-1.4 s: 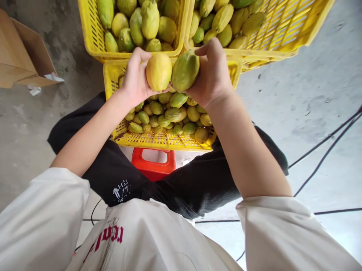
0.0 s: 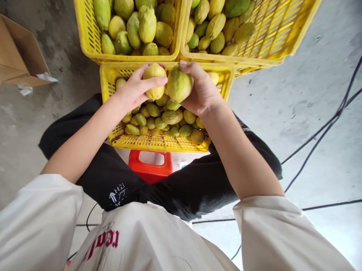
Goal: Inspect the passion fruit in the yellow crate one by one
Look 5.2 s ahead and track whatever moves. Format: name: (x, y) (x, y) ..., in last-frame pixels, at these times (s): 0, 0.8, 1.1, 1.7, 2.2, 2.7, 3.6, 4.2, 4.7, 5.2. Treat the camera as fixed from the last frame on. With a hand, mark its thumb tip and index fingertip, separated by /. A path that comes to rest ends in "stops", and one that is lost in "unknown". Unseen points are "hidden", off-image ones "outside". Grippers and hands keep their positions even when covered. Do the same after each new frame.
round yellow fruit: (154, 81) (153, 85) (160, 83) (158, 79) (156, 78) (149, 77) (146, 76) (149, 84) (145, 83) (144, 86)
large blemished green fruit: (179, 84) (176, 84) (184, 83) (183, 78) (182, 78) (186, 70) (180, 75) (180, 76) (180, 76) (186, 80)
left hand: (170, 79)/(169, 68) (162, 71)/(162, 69) (157, 73)/(164, 70) (149, 64)/(161, 60) (148, 58)/(166, 63) (146, 58)/(156, 60) (140, 55)/(157, 50) (149, 61)/(156, 68) (139, 57)/(157, 62) (138, 47)/(155, 68)
right hand: (178, 64)/(171, 68) (179, 67)/(175, 68) (176, 68)/(178, 65) (190, 65)/(180, 62) (180, 58)/(176, 63) (198, 51)/(183, 58) (197, 56)/(184, 58) (177, 41)/(172, 63) (185, 52)/(173, 64) (194, 48)/(177, 63)

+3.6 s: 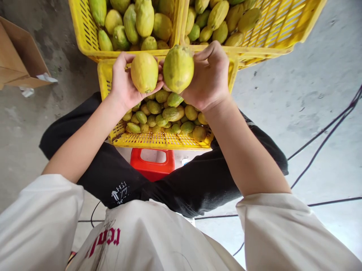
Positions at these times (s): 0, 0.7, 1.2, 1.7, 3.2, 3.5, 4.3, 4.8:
round yellow fruit: (144, 72) (148, 81) (143, 79) (143, 82) (138, 86) (141, 87) stops
large blemished green fruit: (178, 69) (178, 71) (179, 71) (185, 74) (196, 82) stops
left hand: (136, 50)/(154, 44) (147, 56)/(153, 63) (135, 52)/(154, 56) (134, 41)/(152, 63) (132, 30)/(135, 76) (129, 26)/(137, 75) (135, 43)/(142, 71) (133, 46)/(134, 76)
right hand: (196, 47)/(182, 51) (175, 33)/(170, 57) (184, 44)/(171, 58) (193, 40)/(175, 56) (201, 21)/(185, 65) (218, 12)/(190, 65) (221, 5)/(187, 65) (220, 3)/(187, 65)

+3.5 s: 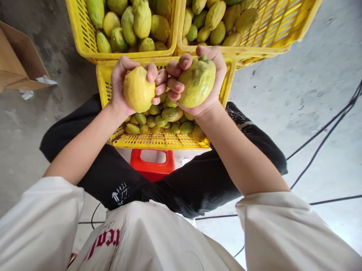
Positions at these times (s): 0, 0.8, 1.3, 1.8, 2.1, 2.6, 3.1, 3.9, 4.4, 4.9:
round yellow fruit: (139, 89) (137, 90) (138, 90) (138, 85) (144, 78) (150, 70) (147, 74) (154, 83) (150, 77) (149, 80)
large blemished green fruit: (196, 83) (195, 83) (195, 81) (185, 77) (179, 72) (181, 75) (175, 78) (176, 84) stops
left hand: (126, 30)/(134, 77) (132, 45)/(139, 73) (131, 48)/(132, 78) (130, 52)/(146, 57) (129, 54)/(146, 49) (140, 51)/(157, 56) (136, 53)/(148, 58) (142, 57)/(156, 58) (146, 62)/(151, 55) (141, 60)/(153, 65)
right hand: (213, 14)/(187, 67) (216, 8)/(184, 67) (215, 6)/(184, 66) (188, 49)/(181, 55) (189, 55)/(180, 52) (183, 42)/(172, 59) (182, 61)/(177, 60) (178, 56)/(170, 68) (171, 64)/(168, 64) (173, 59)/(172, 66)

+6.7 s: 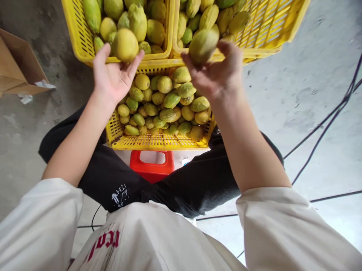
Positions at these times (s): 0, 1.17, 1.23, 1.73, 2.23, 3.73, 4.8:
round yellow fruit: (126, 45) (103, 57) stops
left hand: (108, 48)/(130, 42) (149, 155)/(152, 140) (150, 153)/(153, 140) (155, 153)/(155, 140) (162, 151)/(158, 140) (159, 136)/(153, 135) (160, 122)/(153, 131)
right hand: (208, 37)/(197, 36) (162, 156)/(162, 139) (161, 155)/(161, 138) (157, 150)/(158, 136) (161, 141)/(161, 137) (167, 136)/(170, 131) unknown

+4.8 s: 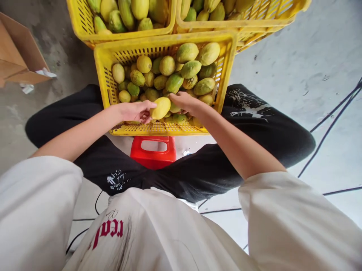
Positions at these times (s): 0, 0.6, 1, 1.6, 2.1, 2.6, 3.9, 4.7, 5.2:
oblong yellow fruit: (161, 108) (161, 44) (149, 58) (148, 72) (149, 65) (147, 69) (150, 60) (153, 71) (157, 52)
small smooth green fruit: hidden (199, 26) (192, 42) (185, 72) (185, 64) (180, 68) (183, 56) (184, 55) (191, 31)
left hand: (161, 106)/(154, 115) (165, 64)/(177, 33) (156, 30)/(163, 54) (155, 43)/(163, 55) (143, 33)/(161, 51) (142, 45)/(156, 47) (142, 19)/(165, 16) (157, 34)/(166, 31) (147, 30)/(166, 9)

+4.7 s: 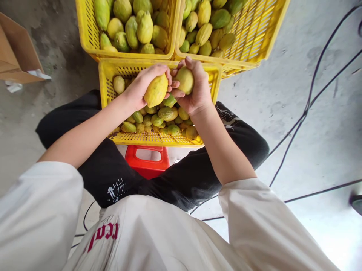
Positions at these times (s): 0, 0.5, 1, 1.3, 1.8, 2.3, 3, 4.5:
oblong yellow fruit: (156, 90) (162, 75) (158, 79) (159, 81) (165, 74) (161, 77) (159, 76) (164, 69)
small smooth green fruit: (184, 81) (191, 65) (186, 75) (187, 77) (191, 73) (178, 82) (174, 87) (184, 78)
left hand: (163, 62)/(171, 60) (155, 56)/(172, 44) (161, 50)/(166, 50) (163, 45)/(170, 47) (163, 57)/(168, 49) (145, 41)/(156, 51) (138, 48)/(150, 43) (165, 50)/(161, 52)
right hand: (179, 54)/(184, 65) (197, 46)/(202, 49) (182, 53)/(186, 60) (191, 53)/(184, 65) (187, 50)/(187, 59) (172, 69)/(173, 68) (158, 79)/(171, 75) (178, 65)/(180, 62)

